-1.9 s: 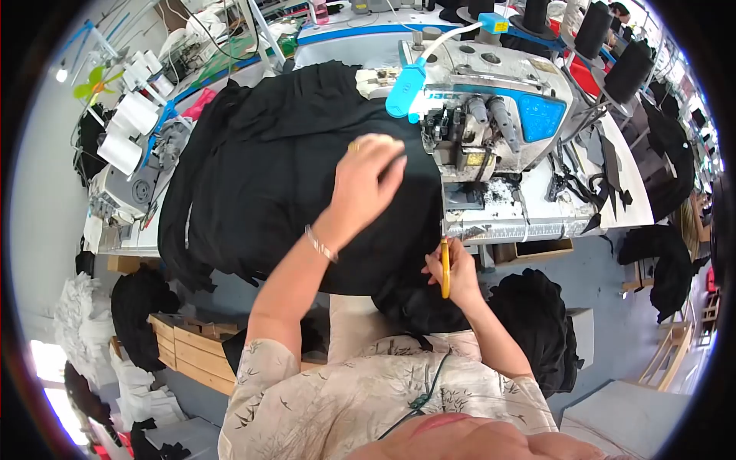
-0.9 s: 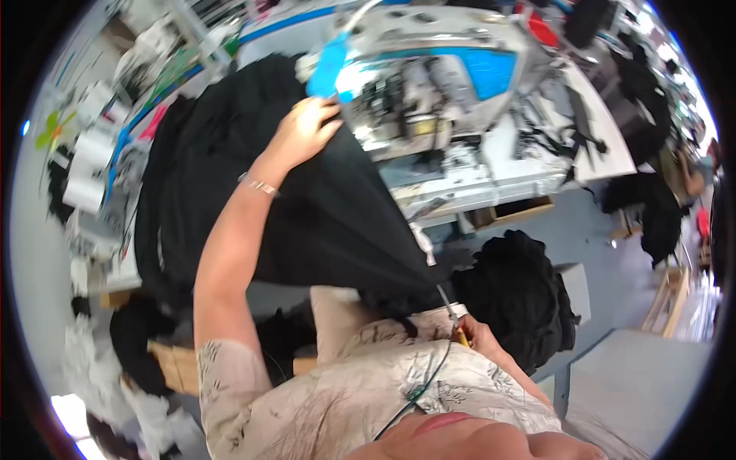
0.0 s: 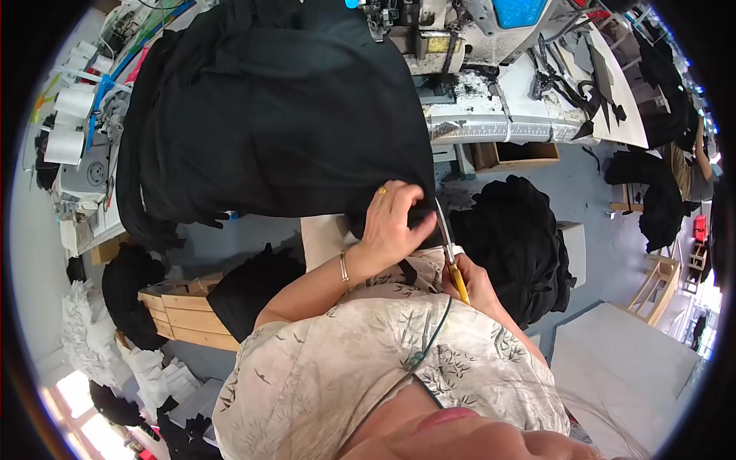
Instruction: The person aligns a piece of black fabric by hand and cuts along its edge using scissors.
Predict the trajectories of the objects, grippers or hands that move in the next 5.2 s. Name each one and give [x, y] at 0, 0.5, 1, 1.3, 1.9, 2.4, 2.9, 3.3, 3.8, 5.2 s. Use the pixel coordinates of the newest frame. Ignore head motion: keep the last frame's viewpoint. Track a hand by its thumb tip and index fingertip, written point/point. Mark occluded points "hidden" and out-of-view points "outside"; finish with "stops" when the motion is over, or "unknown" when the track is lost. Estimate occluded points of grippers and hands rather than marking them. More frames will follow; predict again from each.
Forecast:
scissors with yellow and red handles: [451, 255] [446, 254] [451, 249] [452, 247] [446, 250] [450, 242] [449, 247] [453, 250] [451, 243] [441, 216]
piece of black fabric: [345, 144] [347, 149] [354, 145] [355, 143] [371, 135] [354, 139] [356, 140] [356, 144] [353, 143] [346, 142]
left hand: [428, 217]/[420, 198] [417, 223]/[420, 211] [423, 229]/[430, 214] [423, 229]/[430, 214] [432, 212]/[439, 204] [430, 220]/[435, 207] [429, 220]/[437, 210] [429, 222]/[437, 211] [427, 225]/[436, 212] [423, 231]/[431, 216]
right hand: [443, 281]/[447, 272] [432, 284]/[455, 259] [434, 278]/[461, 253] [439, 275]/[465, 254] [433, 278]/[456, 257] [432, 267]/[460, 244] [430, 273]/[459, 255] [435, 274]/[463, 258] [436, 266]/[462, 256] [426, 238]/[453, 234]

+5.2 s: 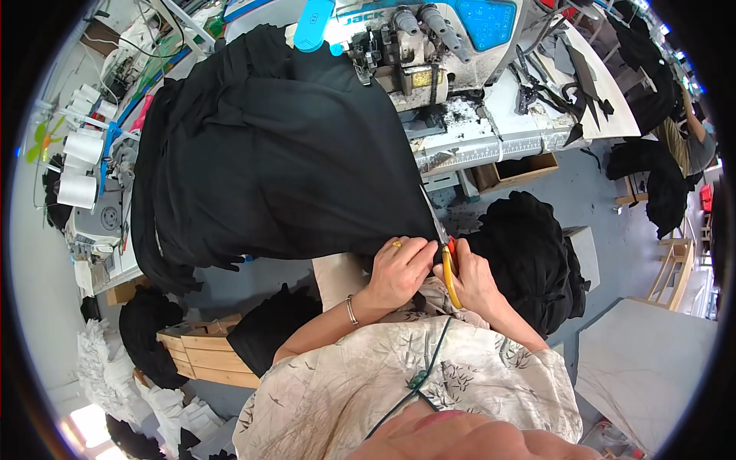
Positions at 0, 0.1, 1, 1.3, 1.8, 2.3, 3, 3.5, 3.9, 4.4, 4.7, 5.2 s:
scissors with yellow and red handles: [444, 243] [447, 244] [440, 226] [442, 224] [440, 210] [434, 213] [433, 200] [425, 182] [420, 167] [418, 158] [419, 162] [421, 189]
piece of black fabric: [347, 184] [348, 184] [344, 183] [345, 182] [343, 182] [343, 182] [345, 184] [337, 179] [339, 182] [338, 181] [356, 181] [331, 176]
left hand: [428, 259]/[433, 244] [428, 259]/[435, 245] [427, 261]/[429, 251] [427, 262]/[429, 251] [425, 262]/[430, 249] [424, 262]/[429, 249] [424, 263]/[428, 250] [425, 263]/[431, 249] [423, 262]/[429, 248] [423, 261]/[429, 247] [342, 124]/[344, 114] [317, 98]/[319, 87]
right hand: [432, 265]/[458, 259] [432, 267]/[457, 262] [430, 243]/[454, 244] [430, 241]/[454, 243] [429, 226]/[447, 228] [422, 230]/[448, 226] [421, 216]/[445, 217] [414, 200]/[437, 200] [408, 185]/[433, 184] [406, 174]/[432, 175] [405, 180]/[429, 180] [415, 209]/[434, 206]

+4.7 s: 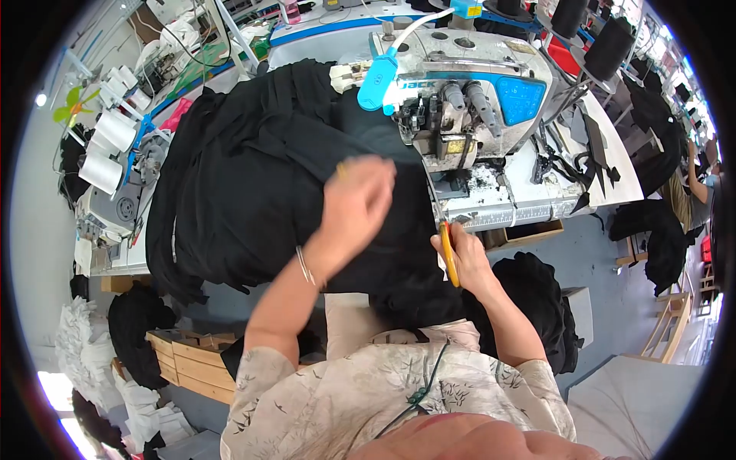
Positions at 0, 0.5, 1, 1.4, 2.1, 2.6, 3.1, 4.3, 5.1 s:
scissors with yellow and red handles: [444, 223] [442, 247] [436, 207] [434, 223] [428, 238] [422, 232] [423, 238] [422, 242] [443, 270]
piece of black fabric: [393, 236] [367, 226] [365, 208] [366, 210] [368, 237] [366, 238] [363, 247] [360, 257] [352, 258]
left hand: [389, 183]/[391, 174] [364, 151]/[367, 141] [358, 119]/[364, 113] [363, 124]/[368, 141] [380, 197]/[373, 200] [377, 200]/[375, 198] [380, 210]/[377, 209] [386, 226]/[387, 221] [307, 222]/[306, 210]
right hand: [431, 238]/[450, 239] [435, 264]/[451, 263] [438, 220]/[441, 240] [427, 246]/[445, 227] [421, 264]/[439, 232] [412, 265]/[430, 225] [413, 269]/[431, 232] [414, 272]/[432, 233] [433, 300]/[446, 259]

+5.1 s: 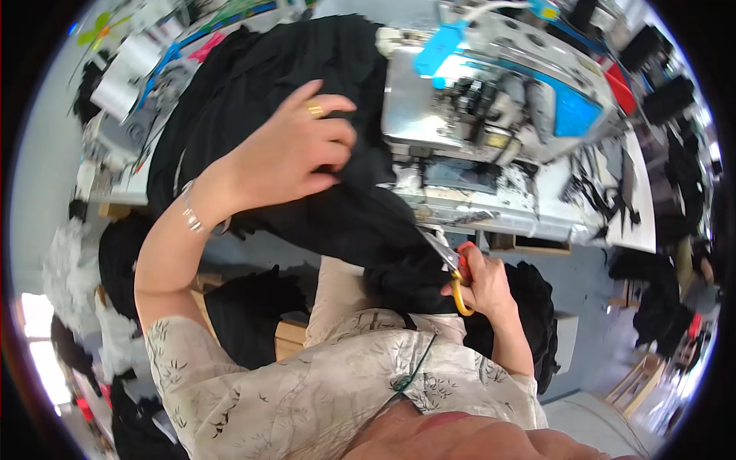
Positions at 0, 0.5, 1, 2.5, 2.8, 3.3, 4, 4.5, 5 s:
scissors with yellow and red handles: [454, 264] [442, 266] [453, 261] [439, 234] [439, 239] [439, 240] [439, 240] [441, 243] [435, 246]
piece of black fabric: [368, 232] [402, 248] [434, 254] [386, 239] [384, 235] [385, 237] [382, 239] [375, 232] [371, 236]
left hand: [327, 181]/[330, 168] [386, 192]/[383, 192] [433, 223]/[442, 210] [407, 209]/[406, 199] [403, 198]/[400, 189] [401, 202]/[400, 195] [404, 204]/[405, 195] [387, 187]/[388, 182] [390, 204]/[391, 192]
right hand: [436, 292]/[460, 253] [437, 296]/[458, 264] [447, 288]/[468, 264] [421, 261]/[449, 233] [423, 268]/[448, 238] [424, 268]/[447, 238] [424, 264]/[448, 239] [424, 268]/[449, 243] [420, 271]/[444, 243]

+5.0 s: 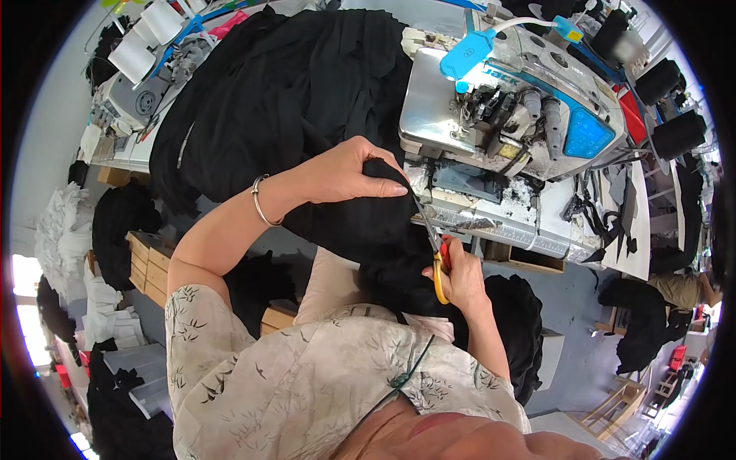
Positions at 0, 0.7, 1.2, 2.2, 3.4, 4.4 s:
scissors with yellow and red handles: [436, 247] [433, 242] [432, 239] [428, 241] [563, 265] [585, 183]
piece of black fabric: [377, 228] [373, 226] [371, 230] [373, 234] [404, 240] [408, 231]
left hand: [401, 198]/[402, 187] [399, 186]/[399, 180] [404, 199]/[404, 194] [401, 196]/[398, 202] [383, 188]/[374, 192] [380, 142]/[372, 153]
right hand: [419, 270]/[446, 246] [415, 266]/[442, 238] [413, 269]/[438, 238] [410, 265]/[434, 239] [548, 264]/[541, 269] [580, 196]/[590, 199]

